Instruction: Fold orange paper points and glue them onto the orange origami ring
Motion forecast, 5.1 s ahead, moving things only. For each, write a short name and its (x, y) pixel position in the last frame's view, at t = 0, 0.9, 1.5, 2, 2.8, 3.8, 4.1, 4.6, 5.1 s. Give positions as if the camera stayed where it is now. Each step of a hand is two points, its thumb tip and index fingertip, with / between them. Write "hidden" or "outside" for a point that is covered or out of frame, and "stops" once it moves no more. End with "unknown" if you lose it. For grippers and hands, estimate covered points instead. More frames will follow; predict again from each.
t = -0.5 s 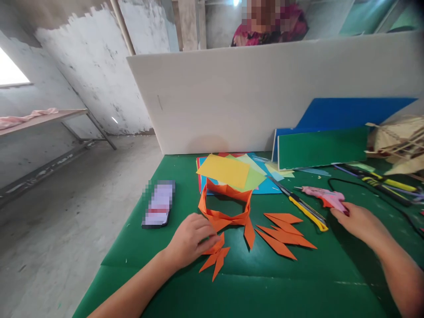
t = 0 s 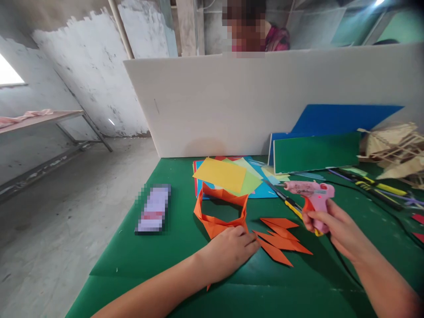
pink hot glue gun: (314, 197) (288, 214) (283, 216) (282, 216) (282, 218) (284, 210) (284, 207) (278, 210) (290, 212)
folded orange paper point: (241, 226) (235, 212) (235, 213) (234, 215) (228, 207) (227, 205) (230, 207) (235, 214) (235, 215)
left hand: (249, 253)/(262, 245) (231, 202)/(231, 200) (228, 202)/(232, 200) (230, 203)/(232, 201) (225, 198)/(229, 195) (222, 194)/(223, 191) (225, 198)/(227, 195) (231, 204)/(232, 200) (231, 205)/(232, 201)
right hand: (307, 208)/(310, 209) (276, 226)/(286, 233) (277, 228)/(286, 239) (279, 230)/(286, 239) (281, 230)/(282, 236) (278, 221)/(283, 209) (284, 215)/(280, 209) (277, 219)/(277, 208) (283, 223)/(288, 212)

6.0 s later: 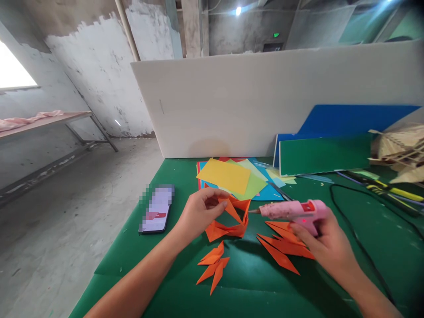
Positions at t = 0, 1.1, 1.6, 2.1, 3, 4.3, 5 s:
folded orange paper point: (231, 209) (226, 208) (227, 202) (226, 200) (220, 207) (217, 212) (217, 214)
left hand: (229, 202)/(230, 197) (220, 204)/(219, 198) (218, 209)/(217, 201) (211, 223)/(211, 225) (216, 224)/(211, 221) (216, 221)/(214, 221) (213, 223)/(215, 222)
right hand: (292, 221)/(299, 214) (260, 206)/(252, 205) (229, 203)/(227, 206) (226, 200)/(225, 203) (221, 206)/(221, 215) (219, 212)/(217, 215) (218, 222)/(213, 215)

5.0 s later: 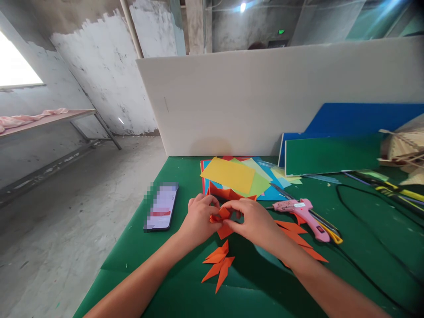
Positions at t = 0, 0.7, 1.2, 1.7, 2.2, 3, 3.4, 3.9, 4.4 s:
folded orange paper point: (225, 213) (227, 214) (228, 210) (228, 209) (229, 211) (225, 209) (226, 206) stops
left hand: (220, 222)/(222, 221) (219, 223)/(224, 222) (220, 220)/(222, 224) (221, 218)/(223, 224) (220, 219)/(223, 226) (216, 217)/(220, 224) (220, 218)/(220, 220) (210, 205)/(218, 194) (217, 198)/(216, 200)
right hand: (226, 221)/(221, 214) (228, 220)/(232, 220) (231, 223)/(230, 219) (231, 220)/(227, 215) (231, 220)/(224, 210) (226, 221)/(223, 208) (231, 219)/(224, 201) (230, 220)/(227, 201) (226, 217)/(225, 186)

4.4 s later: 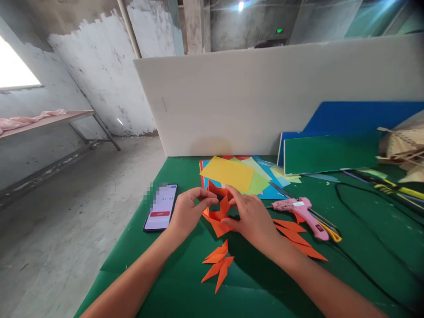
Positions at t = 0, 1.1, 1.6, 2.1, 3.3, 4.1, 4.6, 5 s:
pink hot glue gun: (300, 211) (300, 212) (301, 208) (317, 197) (301, 210) (288, 223) stops
small folded orange paper point: (215, 256) (215, 256) (215, 256) (217, 257) (239, 225) stops
left hand: (215, 198)/(214, 200) (213, 238)/(211, 246) (216, 241)/(203, 252) (221, 260)/(227, 254) (237, 220)/(236, 217) (236, 219)/(237, 216) stops
right hand: (224, 217)/(224, 186) (308, 221)/(312, 213) (310, 218)/(310, 212) (317, 210)/(320, 201) (289, 227)/(295, 226) (283, 236)/(290, 237) (285, 235)/(291, 238) (288, 234)/(292, 238)

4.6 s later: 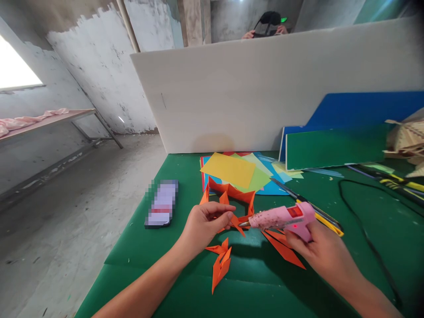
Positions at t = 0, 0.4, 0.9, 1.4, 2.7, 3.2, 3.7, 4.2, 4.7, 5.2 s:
pink hot glue gun: (288, 218) (288, 219) (290, 220) (295, 220) (335, 199) (322, 206) (324, 210) stops
small folded orange paper point: (237, 223) (236, 222) (234, 219) (234, 218) (235, 219) (234, 222) (232, 221) (234, 232) (246, 224) (253, 234)
left hand: (236, 213)/(236, 211) (235, 212)/(235, 209) (233, 209)/(232, 206) (231, 207)/(231, 204) (232, 209)/(231, 202) (232, 212)/(230, 195) (229, 212)/(228, 194) (230, 221)/(231, 202) (200, 194)/(207, 193) (76, 170)/(147, 175)
right hand: (284, 229)/(290, 233) (287, 229)/(291, 233) (289, 229)/(293, 235) (290, 231)/(298, 238) (340, 201)/(339, 205) (326, 208)/(326, 210) (324, 205)/(322, 206) (231, 223)/(223, 218) (248, 217)/(247, 221) (254, 227)/(252, 231)

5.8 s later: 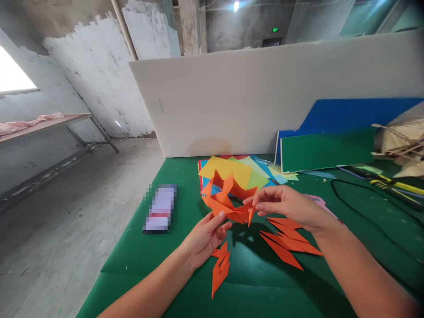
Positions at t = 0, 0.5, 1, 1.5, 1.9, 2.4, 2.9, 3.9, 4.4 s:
small folded orange paper point: (250, 215) (249, 199) (240, 208) (239, 212) stops
right hand: (255, 206)/(255, 208) (252, 192)/(251, 191) (243, 202)/(241, 202) (242, 205)/(239, 207) (241, 206)/(238, 208) (241, 207)/(238, 209) (241, 205)/(239, 207) (243, 218)/(233, 202) (243, 216)/(236, 201)

